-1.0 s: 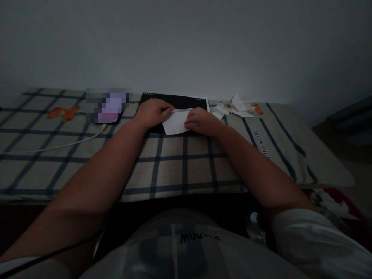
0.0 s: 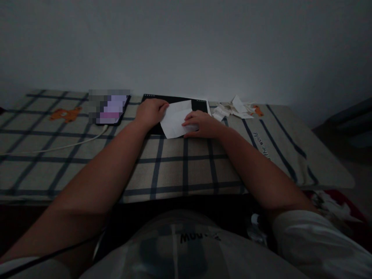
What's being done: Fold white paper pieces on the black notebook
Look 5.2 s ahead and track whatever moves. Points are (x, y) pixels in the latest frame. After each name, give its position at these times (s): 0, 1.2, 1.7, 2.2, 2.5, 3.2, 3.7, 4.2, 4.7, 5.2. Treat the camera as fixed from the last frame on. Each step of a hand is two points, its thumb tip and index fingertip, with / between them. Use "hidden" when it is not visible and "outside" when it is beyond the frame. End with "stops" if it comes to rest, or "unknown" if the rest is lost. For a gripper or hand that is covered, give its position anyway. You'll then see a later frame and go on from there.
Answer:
white paper sheet: (176, 119) (181, 116) (182, 117) (185, 121) stops
left hand: (166, 105)/(168, 108) (175, 119)/(174, 122) (176, 122)/(181, 114) (181, 124)/(185, 119) (182, 127)/(186, 119) stops
right hand: (184, 137)/(181, 128) (188, 119)/(187, 117) (190, 112)/(193, 100) (192, 108)/(189, 95) (187, 114)/(183, 110) (189, 125)/(184, 117) (188, 128)/(183, 116) stops

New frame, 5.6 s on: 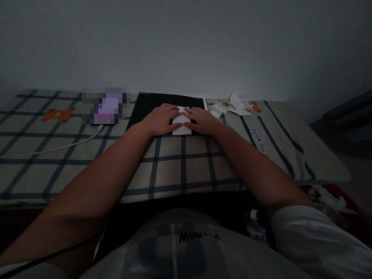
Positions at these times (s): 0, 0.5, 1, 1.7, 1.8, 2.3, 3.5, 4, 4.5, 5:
left hand: (181, 125)/(182, 115) (183, 125)/(182, 116) (182, 126)/(181, 117) (182, 125)/(183, 116) (182, 125)/(183, 116) (183, 124)/(182, 115) (182, 125)/(184, 116) (183, 119)/(183, 110) (155, 102)/(141, 94) (153, 102)/(142, 93)
right hand: (183, 124)/(179, 113) (183, 123)/(179, 113) (185, 122)/(180, 114) (187, 122)/(181, 119) (186, 122)/(181, 119) (189, 117)/(185, 118) (190, 114)/(189, 118) (186, 121)/(183, 124) stops

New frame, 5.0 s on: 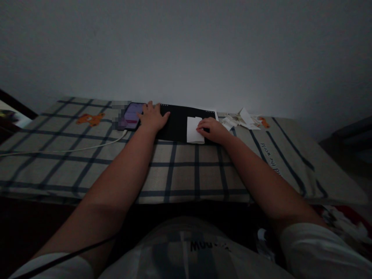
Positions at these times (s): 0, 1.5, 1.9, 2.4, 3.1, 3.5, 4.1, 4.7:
left hand: (170, 112)/(161, 103) (194, 134)/(194, 128) (195, 133)/(196, 127) (197, 133)/(196, 129) (198, 133)/(197, 129) (198, 133)/(197, 128) (195, 128)/(195, 125) (195, 128)/(194, 125)
right hand: (198, 130)/(196, 133) (199, 129)/(193, 125) (201, 127)/(197, 126) (203, 125)/(201, 129) (203, 120)/(201, 123) (205, 117)/(202, 120) (202, 122)/(199, 125) (203, 125)/(202, 128)

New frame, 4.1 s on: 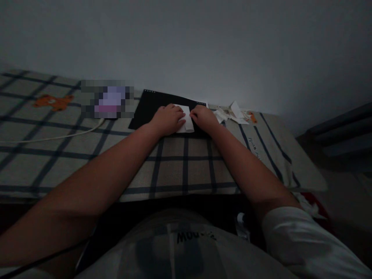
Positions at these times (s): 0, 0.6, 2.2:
left hand: (185, 120)/(184, 117) (184, 120)/(184, 117) (190, 127)/(186, 116)
right hand: (192, 114)/(189, 117) (193, 117)/(192, 120) (197, 120)/(195, 123)

